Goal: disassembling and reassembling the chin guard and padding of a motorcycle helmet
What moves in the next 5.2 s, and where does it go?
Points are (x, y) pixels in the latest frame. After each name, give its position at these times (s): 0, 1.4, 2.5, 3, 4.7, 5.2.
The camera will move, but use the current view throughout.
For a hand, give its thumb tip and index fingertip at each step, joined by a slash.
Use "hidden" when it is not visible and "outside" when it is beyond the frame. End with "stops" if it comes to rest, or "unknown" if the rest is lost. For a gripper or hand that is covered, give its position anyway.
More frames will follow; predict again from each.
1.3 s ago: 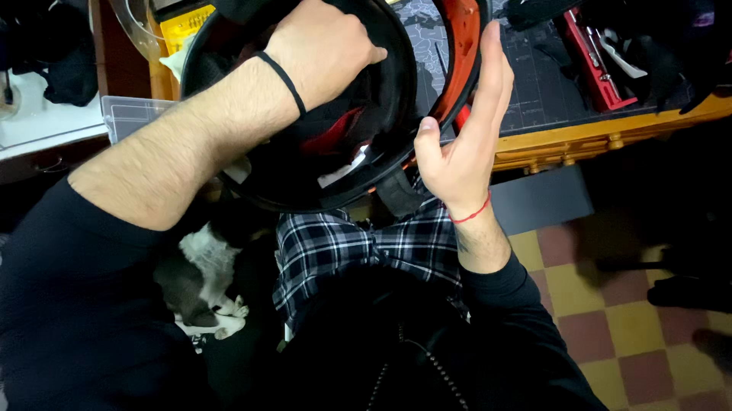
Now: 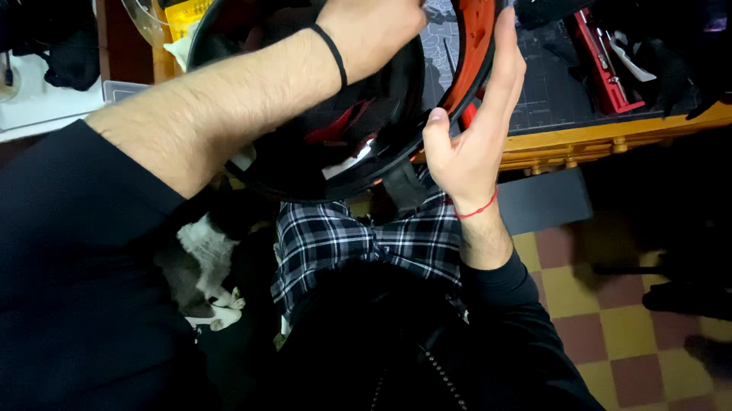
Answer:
black and red motorcycle helmet: (343, 80) (345, 85) (337, 88) (341, 87) (382, 104) (381, 96)
right hand: (441, 107)/(503, 30) (445, 109)/(497, 41) (438, 112)/(489, 45) (447, 107)/(498, 39) (459, 140)/(562, 75) (414, 202)/(417, 161)

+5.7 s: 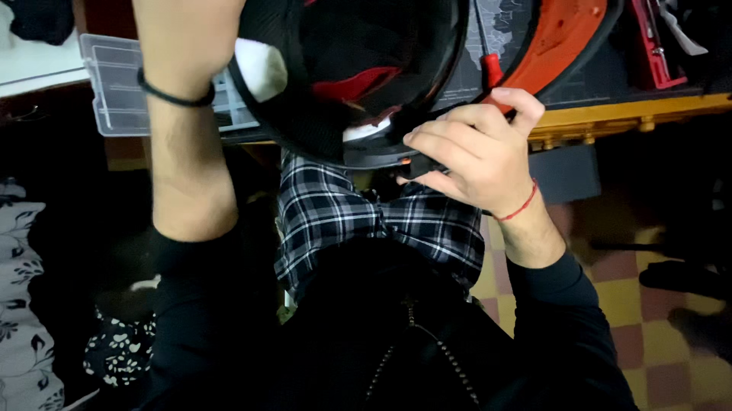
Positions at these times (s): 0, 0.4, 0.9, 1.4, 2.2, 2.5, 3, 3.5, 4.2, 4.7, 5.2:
black and red motorcycle helmet: (400, 55) (398, 43) (405, 46) (402, 39) (410, 31) (404, 31) (412, 34) (407, 31) (410, 30) (413, 25) (421, 15)
right hand: (409, 180)/(407, 132) (397, 157)/(410, 113) (423, 127)/(429, 115) (425, 141)/(425, 117) (404, 157)/(421, 101) (382, 180)/(416, 81) (430, 96)/(413, 100) (446, 81)/(420, 92) (409, 126)/(395, 88) (447, 79)/(418, 73) (434, 93)/(436, 50)

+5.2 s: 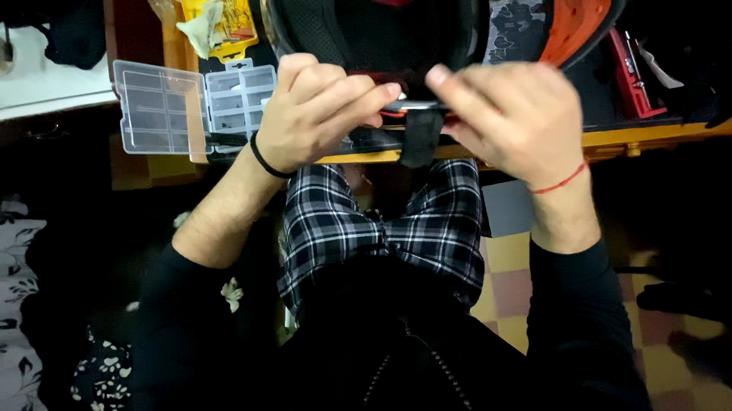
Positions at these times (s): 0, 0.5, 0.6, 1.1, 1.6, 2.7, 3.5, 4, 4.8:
black and red motorcycle helmet: (426, 41) (419, 45) (421, 46) (425, 51) (426, 52) (433, 52) (432, 49) (436, 51) (426, 59)
left hand: (384, 116)/(393, 86) (371, 95)/(368, 101) (375, 102)/(375, 101) (379, 128)/(382, 113) (383, 136)/(376, 116) (397, 127)/(400, 110) (376, 125)/(363, 85) (390, 141)/(380, 104) (399, 169)/(366, 135)
right hand: (437, 110)/(439, 71) (440, 145)/(493, 78) (440, 143)/(487, 82) (457, 131)/(470, 85) (478, 105)/(483, 102) (475, 132)/(480, 100) (469, 128)/(483, 100) (456, 119)/(412, 121) (474, 129)/(427, 141)

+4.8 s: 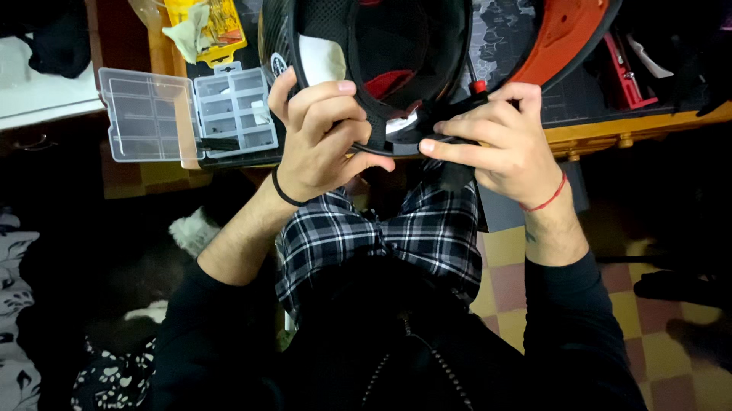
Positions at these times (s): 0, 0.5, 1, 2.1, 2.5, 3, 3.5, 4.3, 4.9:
black and red motorcycle helmet: (417, 59) (421, 48) (422, 51) (419, 51) (416, 53) (411, 73) (409, 80) (372, 67) (405, 76)
left hand: (394, 170)/(360, 137) (358, 121)/(362, 114) (356, 114)/(374, 111) (365, 116)/(369, 112) (352, 111)/(359, 114) (351, 160)/(363, 149) (344, 165)/(359, 155) (356, 134)/(370, 115) (334, 153)/(358, 141)
right hand: (467, 128)/(422, 141) (445, 131)/(460, 91) (450, 135)/(462, 112) (454, 122)/(460, 111) (443, 121)/(452, 119) (452, 157)/(449, 145) (452, 157)/(441, 153) (403, 157)/(403, 151) (453, 147)/(452, 154)

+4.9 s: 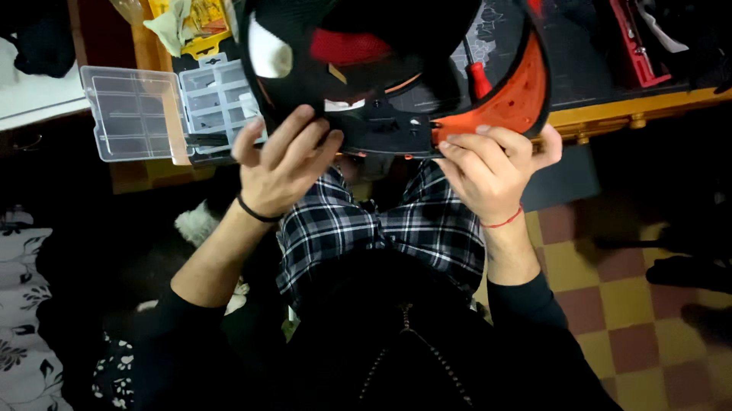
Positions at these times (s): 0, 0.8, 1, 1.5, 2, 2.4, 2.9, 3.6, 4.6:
black and red motorcycle helmet: (391, 63) (390, 74) (391, 75) (388, 70) (380, 67) (383, 68) (381, 66) (370, 66) (372, 57)
left hand: (319, 148)/(345, 134) (324, 171)/(347, 172) (316, 167)/(351, 163) (322, 164)/(331, 155) (318, 150)/(329, 146) (411, 166)/(424, 144) (398, 159)/(414, 145) (385, 150)/(395, 142) (374, 131)/(367, 112)
right hand: (445, 137)/(445, 144) (446, 153)/(450, 162) (452, 151)/(456, 157) (441, 148)/(447, 146) (440, 150)/(460, 152) (439, 155)/(458, 160) (434, 152)/(449, 150) (426, 151)/(443, 148) (421, 131)/(438, 136)

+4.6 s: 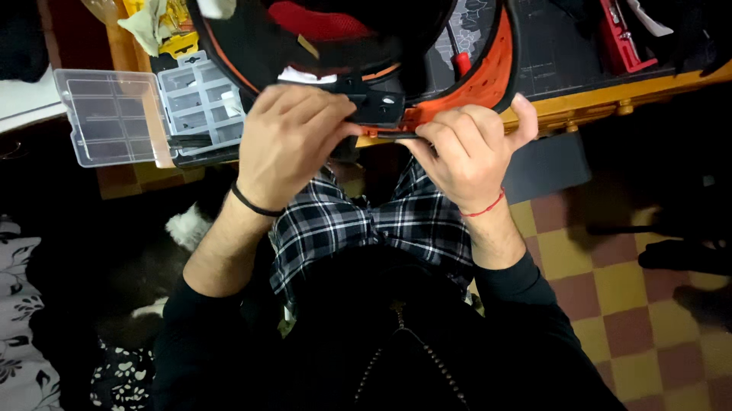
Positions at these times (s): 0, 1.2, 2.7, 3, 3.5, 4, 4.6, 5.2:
black and red motorcycle helmet: (355, 48) (346, 41) (352, 43) (363, 42) (373, 43) (379, 35) (369, 38) (379, 58)
left hand: (359, 124)/(351, 105) (326, 98)/(311, 81) (288, 115)/(288, 102) (301, 97)/(309, 101) (319, 112)/(324, 106) (329, 115)/(337, 115) (308, 109)/(304, 124) (319, 165)/(333, 158)
right hand: (408, 123)/(426, 128) (395, 125)/(420, 122) (399, 120)/(429, 116) (412, 120)/(441, 113) (406, 105)/(407, 109) (406, 100)/(408, 96) (405, 120)/(405, 107) (423, 141)/(422, 137)

